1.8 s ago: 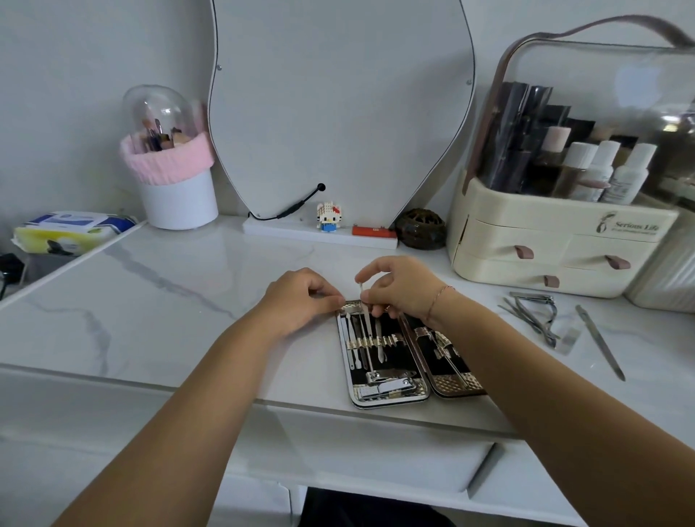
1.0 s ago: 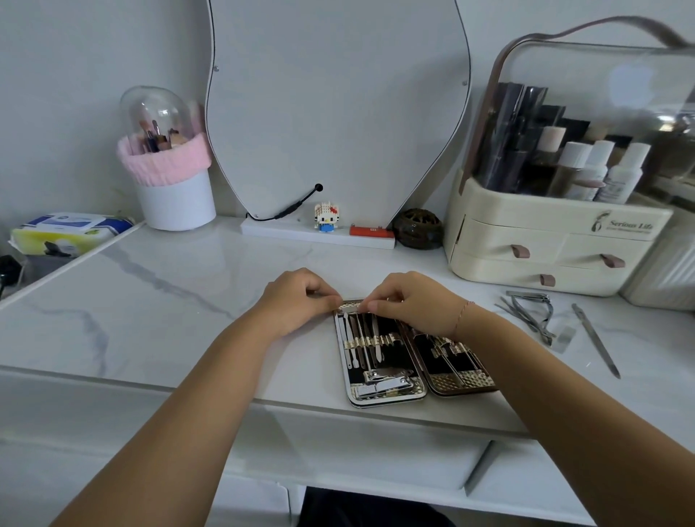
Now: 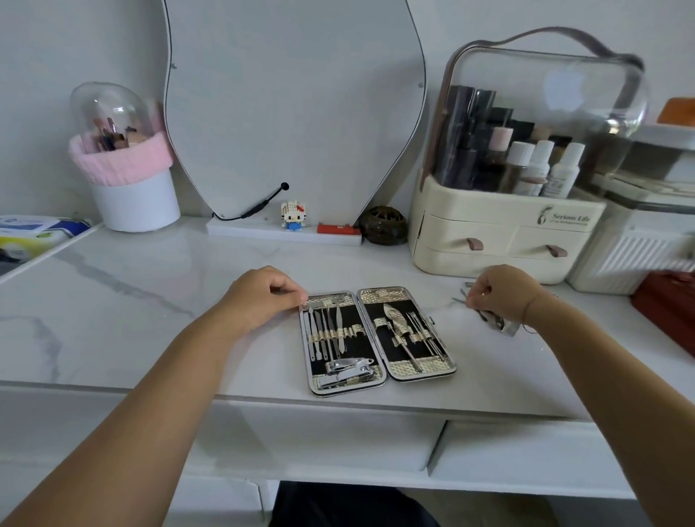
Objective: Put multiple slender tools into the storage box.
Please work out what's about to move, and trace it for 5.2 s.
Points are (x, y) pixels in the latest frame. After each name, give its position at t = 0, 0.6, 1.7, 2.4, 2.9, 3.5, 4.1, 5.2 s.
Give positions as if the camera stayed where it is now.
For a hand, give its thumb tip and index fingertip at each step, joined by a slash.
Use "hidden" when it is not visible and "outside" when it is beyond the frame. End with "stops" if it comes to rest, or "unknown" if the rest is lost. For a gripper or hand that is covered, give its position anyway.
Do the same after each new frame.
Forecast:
metal tweezers: (472, 297) (462, 269) (336, 306) (341, 301) (339, 315) (339, 324) stops
slender metal cuticle pusher: (466, 303) hidden hidden hidden hidden hidden (472, 298) (417, 284)
right hand: (473, 297)/(483, 311) (457, 261)/(457, 275) (338, 277)/(333, 277) (346, 270)/(341, 271) (335, 290)/(331, 290) (337, 287)/(339, 297) (460, 284)/(466, 294) (412, 284)/(411, 283)

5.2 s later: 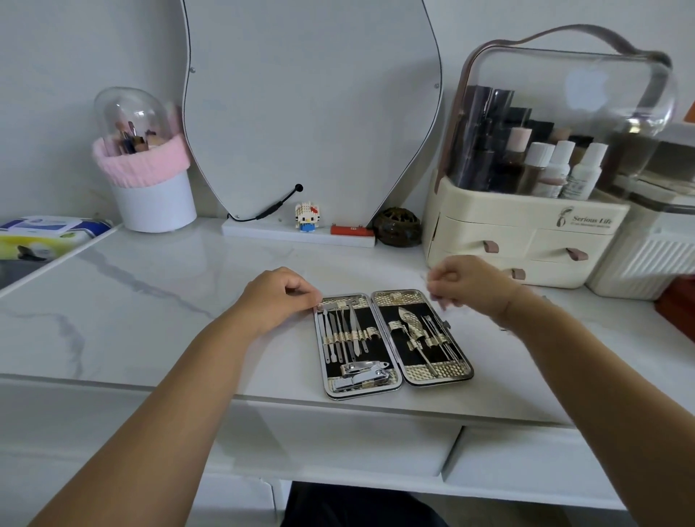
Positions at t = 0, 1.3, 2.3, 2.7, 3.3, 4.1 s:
slender metal cuticle pusher: (433, 287) (364, 327) stops
long metal nail file: (559, 328) (559, 328) (559, 328) (562, 328) (565, 329) (560, 304)
right hand: (427, 286)/(426, 286) (358, 296)/(353, 299) (423, 288)/(411, 281) (514, 286)/(510, 288) (567, 310)/(562, 314) (548, 289)/(546, 284)

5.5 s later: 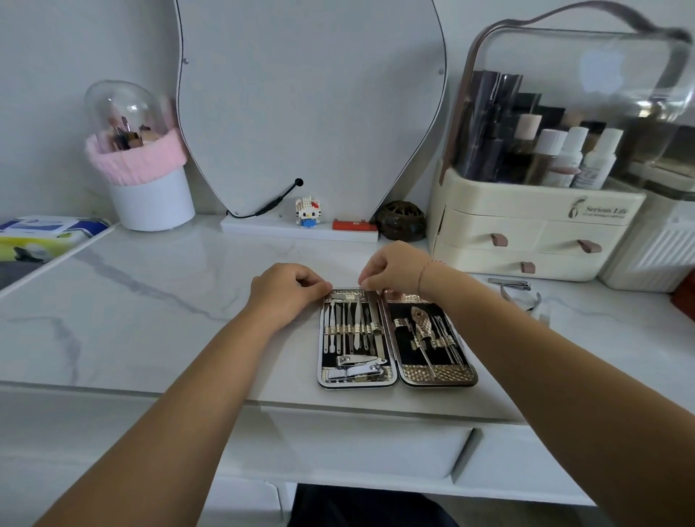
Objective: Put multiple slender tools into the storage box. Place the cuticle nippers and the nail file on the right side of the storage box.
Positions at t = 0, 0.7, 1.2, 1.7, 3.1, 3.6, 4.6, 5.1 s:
small translucent nail file: (544, 316) (544, 316) (544, 316) (544, 316) (544, 316) (544, 316) (560, 328) (557, 326)
right hand: (363, 282)/(358, 283) (361, 280)/(366, 284) (368, 278)/(371, 281) (366, 286)/(383, 288) (445, 257)/(442, 260) (534, 323)/(545, 303) (559, 340)/(558, 331) (551, 331)/(563, 333)

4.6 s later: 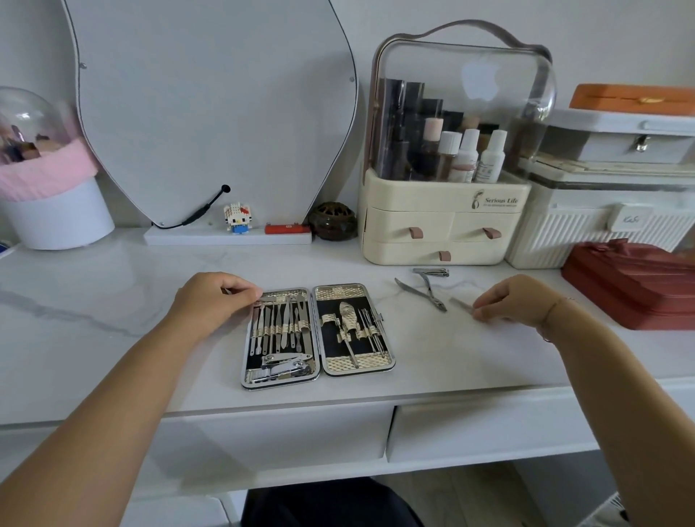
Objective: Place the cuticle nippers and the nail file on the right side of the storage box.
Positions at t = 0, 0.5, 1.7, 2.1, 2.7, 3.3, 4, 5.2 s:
small translucent nail file: (467, 306) (464, 305) (444, 271) (336, 271) (325, 307) (329, 328) stops
metal cuticle nippers: (427, 293) (427, 293) (427, 293) (427, 293) (427, 293) (427, 293) (416, 290) (372, 273)
left hand: (261, 287)/(263, 292) (261, 288)/(261, 292) (262, 288)/(263, 292) (263, 288)/(261, 294) (264, 286)/(260, 293) (263, 287)/(261, 292) (261, 287)/(262, 293) (367, 306)/(354, 305)
right hand: (471, 318)/(471, 310) (465, 311)/(474, 311) (433, 269)/(439, 261) (335, 257)/(336, 259) (319, 279)/(320, 279) (410, 262)/(410, 259) (412, 278)/(426, 290) (383, 260)/(375, 266)

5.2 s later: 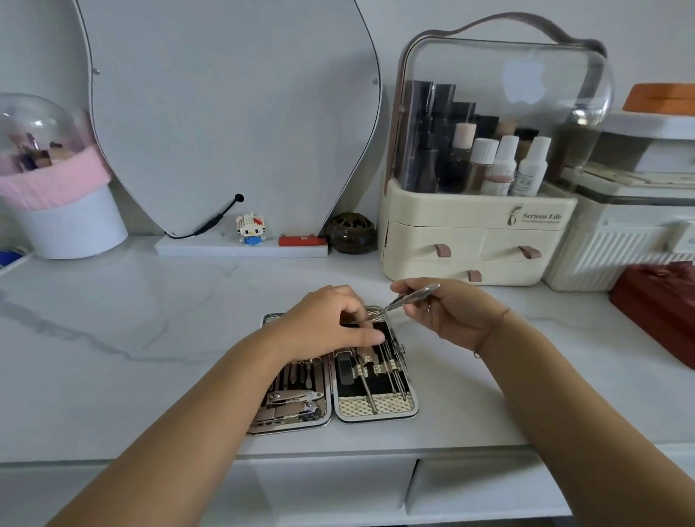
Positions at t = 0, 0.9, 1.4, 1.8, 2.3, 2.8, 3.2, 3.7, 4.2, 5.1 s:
metal cuticle nippers: (394, 304) (380, 305) (376, 308) (372, 325) (368, 335) (365, 342) (365, 342) (365, 347) (365, 354) (367, 352)
left hand: (386, 336)/(372, 332) (378, 326)/(360, 319) (384, 331)/(367, 328) (374, 326)/(375, 317) (370, 327)/(377, 321) (353, 301)/(357, 299) (348, 295)/(332, 319) (300, 299)/(302, 302) (296, 309)/(299, 309) (291, 308)/(298, 310)
right hand: (406, 281)/(397, 289) (398, 271)/(389, 285) (391, 282)/(387, 286) (375, 297)/(367, 298) (371, 317)/(363, 313) (383, 307)/(378, 307) (378, 313)/(378, 316) (364, 322)/(362, 321) (361, 339)/(377, 339) (435, 290)/(430, 286)

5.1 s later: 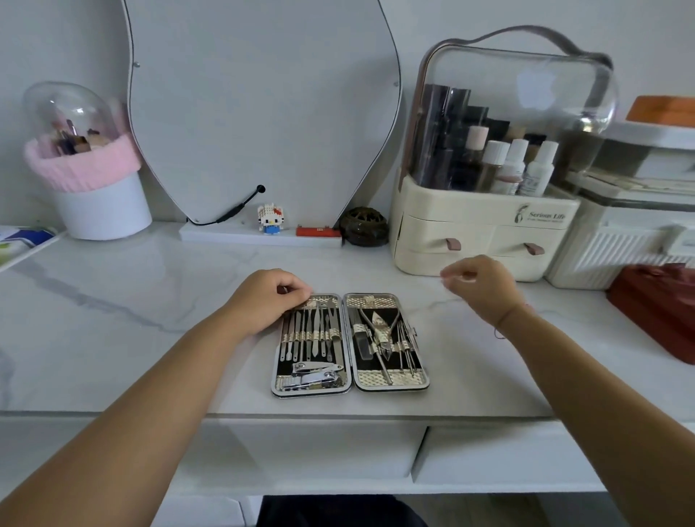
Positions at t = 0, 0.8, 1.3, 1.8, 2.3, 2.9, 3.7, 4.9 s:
small silver nail clipper: hidden (465, 290) (394, 265) (377, 259) (380, 263) (395, 287) (371, 298) (362, 298)
left hand: (310, 291)/(318, 293) (311, 290)/(317, 292) (375, 257)/(377, 265) (363, 257)/(373, 268) (364, 268)/(361, 273) (316, 292)/(327, 290) stops
right hand: (444, 280)/(439, 277) (463, 287)/(467, 289) (389, 262)/(391, 269) (377, 259)/(377, 257) (398, 247)/(391, 257) (414, 271)/(410, 283) (387, 278)/(379, 291) (363, 300)/(358, 295)

